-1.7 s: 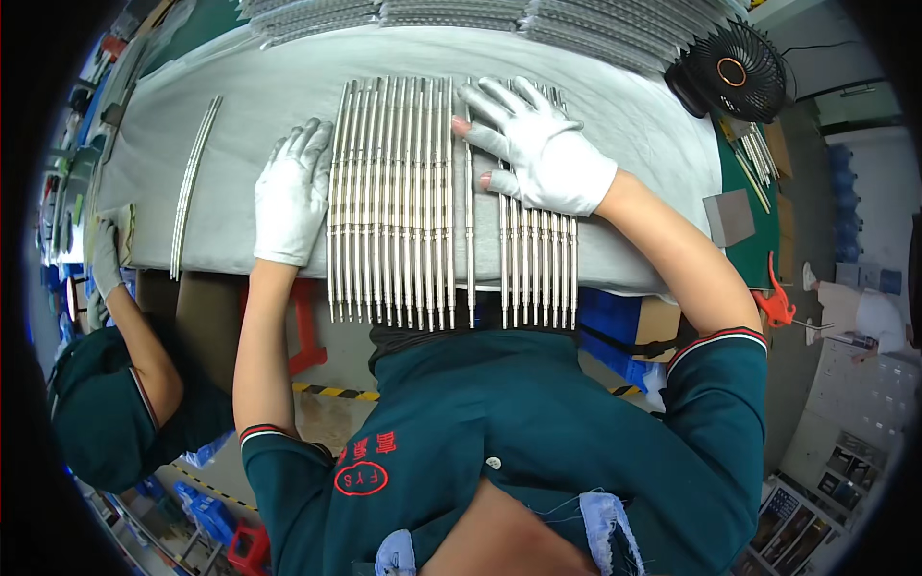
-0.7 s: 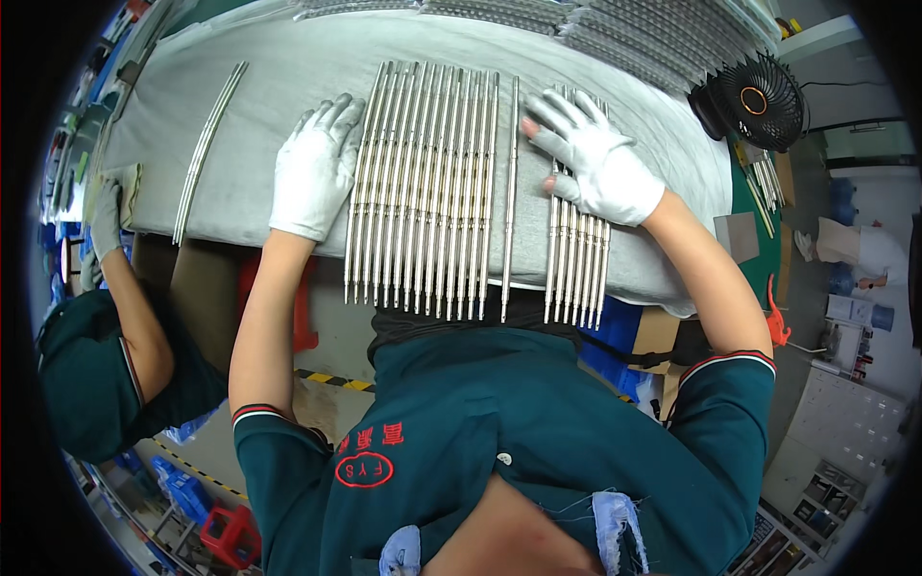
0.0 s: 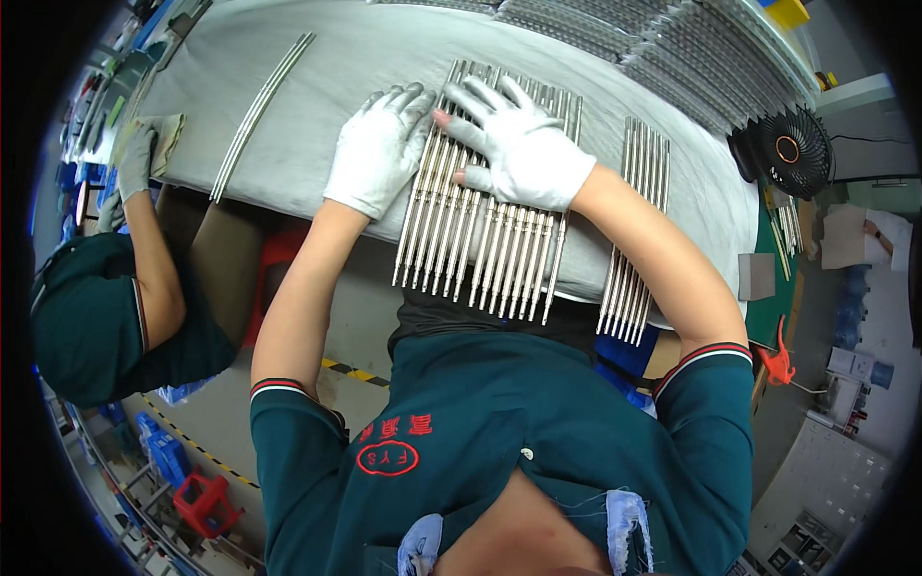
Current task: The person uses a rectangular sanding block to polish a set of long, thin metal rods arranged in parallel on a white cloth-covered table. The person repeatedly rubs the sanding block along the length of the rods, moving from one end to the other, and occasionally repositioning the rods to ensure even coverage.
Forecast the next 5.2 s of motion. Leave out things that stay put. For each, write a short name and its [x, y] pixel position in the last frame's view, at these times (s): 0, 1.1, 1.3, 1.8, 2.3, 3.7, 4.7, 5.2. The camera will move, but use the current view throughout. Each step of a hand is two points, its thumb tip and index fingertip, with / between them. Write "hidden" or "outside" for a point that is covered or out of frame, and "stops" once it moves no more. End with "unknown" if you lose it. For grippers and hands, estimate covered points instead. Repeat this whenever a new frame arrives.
gray-brown sanding block: [756, 276] [756, 276] [756, 276] [756, 276] [756, 276] [581, 162] [541, 158] [573, 173]
set of long thin metal rods: [519, 199] [538, 205] [546, 206] [546, 196] [564, 206] [573, 204] stops
left hand: [418, 125]/[427, 91] [423, 125]/[431, 91] [417, 112]/[429, 73] [378, 95]/[370, 56] [397, 101]/[387, 62] [489, 290]/[505, 246] [500, 323]/[512, 273] [507, 324]/[514, 273]
right hand: [451, 176]/[437, 112] [527, 188]/[514, 128] [534, 169]/[523, 103] [412, 167]/[400, 116] [558, 198]/[551, 138] [571, 219]/[592, 127] [545, 215]/[520, 160] [575, 234]/[551, 178]

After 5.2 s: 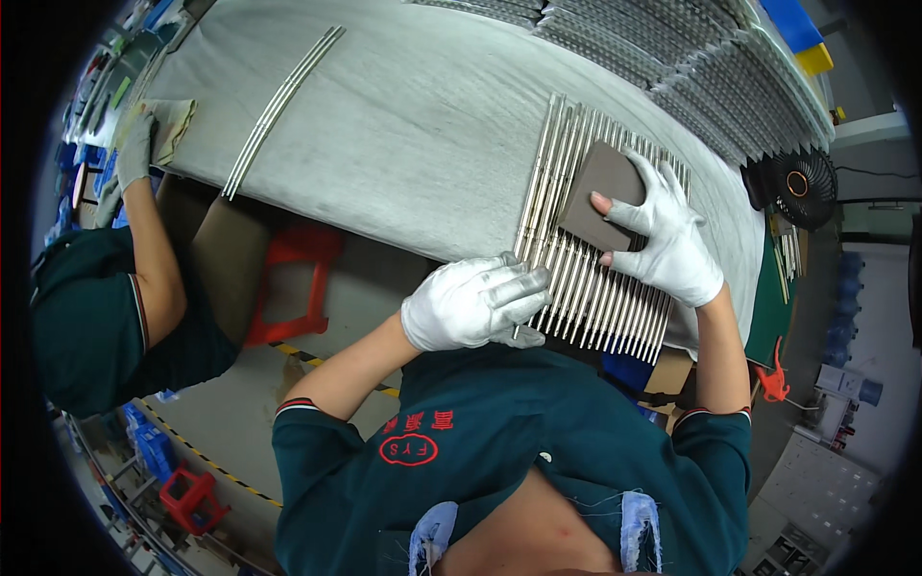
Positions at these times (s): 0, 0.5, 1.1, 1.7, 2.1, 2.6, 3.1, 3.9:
gray-brown sanding block: [602, 197] [536, 202] [601, 201] [586, 212] [633, 224] [633, 222] [640, 222] [577, 196]
right hand: [603, 258]/[585, 203] [563, 266]/[528, 218] [611, 260]/[591, 202] [594, 271]/[568, 218] [630, 276]/[632, 211] [628, 277]/[631, 209] [628, 279]/[637, 211] [588, 254]/[552, 201]

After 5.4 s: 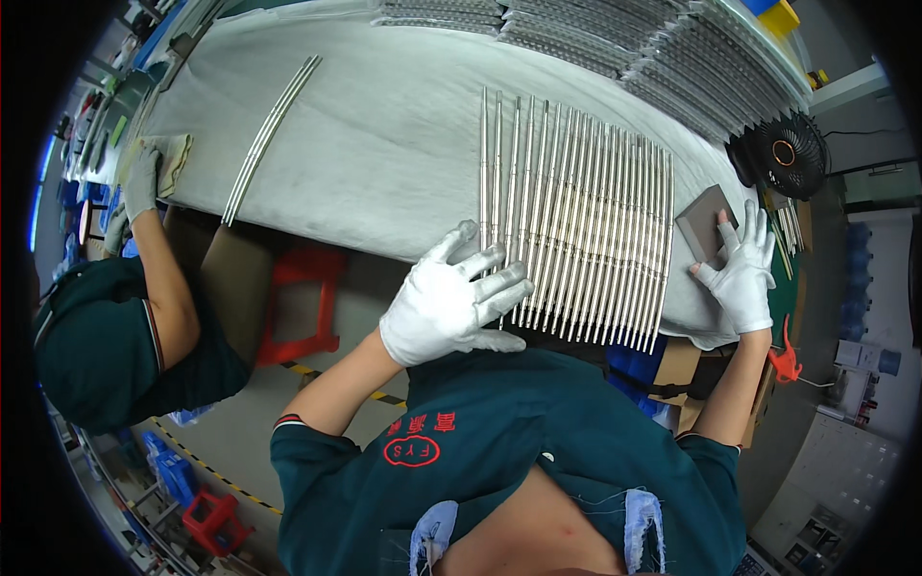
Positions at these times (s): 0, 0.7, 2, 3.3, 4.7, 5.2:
left hand: [513, 341]/[528, 280] [497, 211]/[509, 174] [468, 316]/[449, 279] [468, 331]/[462, 305] [489, 334]/[494, 316] [494, 325]/[492, 320]
right hand: [702, 268]/[726, 211] [595, 274]/[594, 222] [535, 390]/[512, 363] [494, 358]/[463, 312] [557, 368]/[527, 329] [521, 372]/[483, 333]

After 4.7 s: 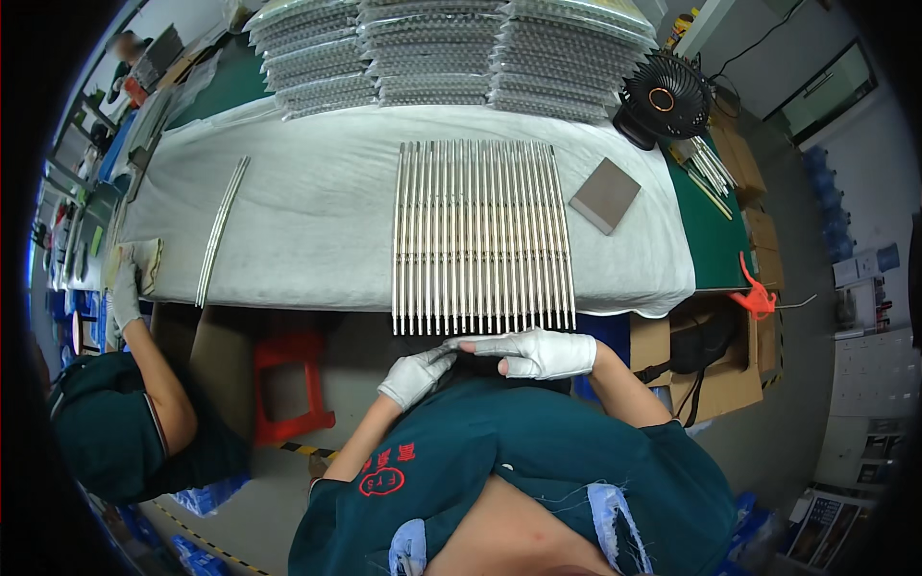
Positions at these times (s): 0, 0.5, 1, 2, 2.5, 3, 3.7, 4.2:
gray-brown sanding block: [605, 196] [605, 196] [605, 196] [605, 196] [605, 196] [606, 194] [532, 226] [456, 231]
left hand: [449, 367]/[451, 351] [449, 357]/[449, 355] [405, 321]/[387, 339] [415, 334]/[401, 344] [413, 336]/[403, 348] [450, 348]/[442, 316] [471, 332]/[477, 286] [474, 330]/[477, 291]
right hand: [492, 372]/[462, 347] [455, 382]/[418, 357] [490, 363]/[487, 372] [470, 374]/[441, 340] [544, 412]/[481, 388] [609, 230]/[622, 173] [535, 277]/[547, 202] [486, 280]/[454, 234]

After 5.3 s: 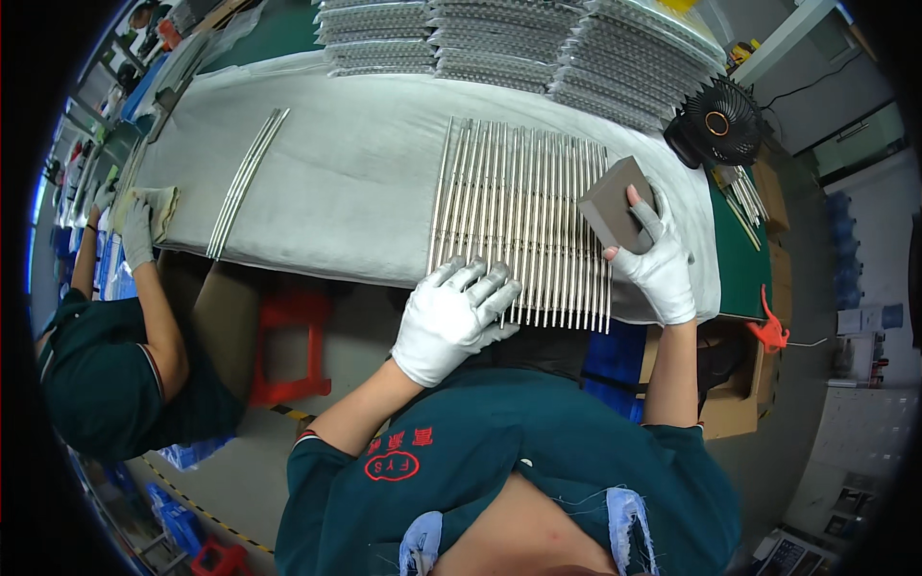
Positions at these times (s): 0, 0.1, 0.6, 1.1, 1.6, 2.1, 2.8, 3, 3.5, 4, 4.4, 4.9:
gray-brown sanding block: [618, 207] [638, 212] [634, 221] [609, 218] [574, 221] [545, 221] [551, 232] [619, 215] [645, 211] [697, 225] [599, 221] [526, 228]
left hand: [511, 331]/[516, 281] [515, 340]/[518, 279] [529, 333]/[539, 280] [541, 335]/[552, 294] [541, 342]/[551, 302] [543, 342]/[551, 301] [541, 344]/[552, 302] [543, 346]/[553, 300] [526, 325]/[550, 282] [528, 330]/[545, 283] [534, 338]/[543, 298] [538, 341]/[542, 304]
right hand: [602, 252]/[625, 187] [617, 256]/[650, 193] [611, 260]/[649, 201] [594, 265]/[619, 202] [575, 272]/[552, 224] [561, 272]/[541, 223] [570, 282]/[545, 238] [617, 271]/[622, 203] [624, 255]/[655, 193] [676, 247]/[710, 213] [597, 271]/[598, 212] [550, 276]/[523, 235]

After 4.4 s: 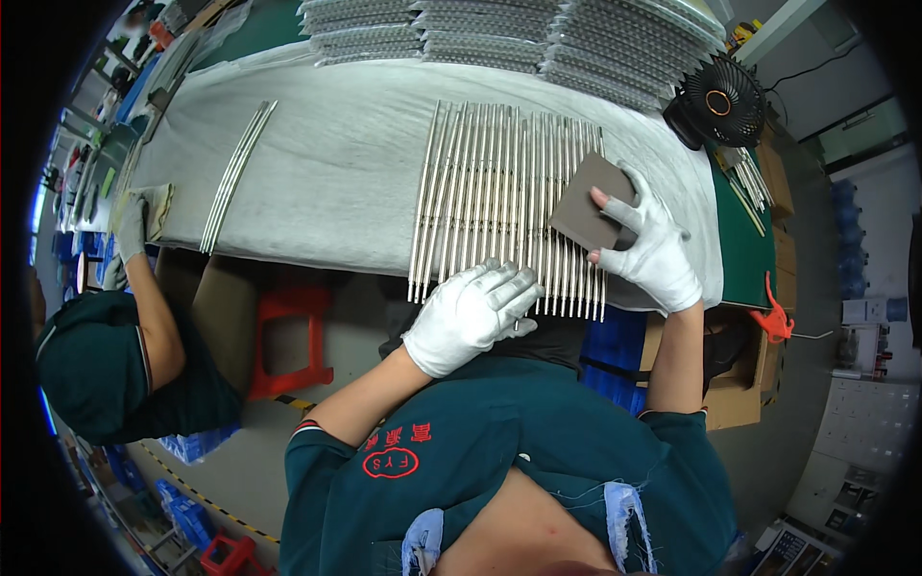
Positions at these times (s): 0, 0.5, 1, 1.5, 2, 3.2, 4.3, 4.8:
gray-brown sanding block: [592, 203] [515, 212] [576, 191] [522, 202] [715, 219] [712, 228] stops
left hand: [527, 326]/[535, 284] [531, 329]/[534, 290] [530, 329]/[537, 289] [531, 329]/[537, 289] [535, 337]/[545, 272] [415, 204]/[415, 186] [418, 206]/[418, 186] [424, 208]/[419, 187]
right hand: [592, 256]/[592, 194] [542, 262]/[513, 219] [580, 243]/[559, 194] [547, 254]/[520, 205] [701, 247]/[726, 205] [525, 195]/[520, 140] [579, 197]/[572, 142] [497, 195]/[481, 144]

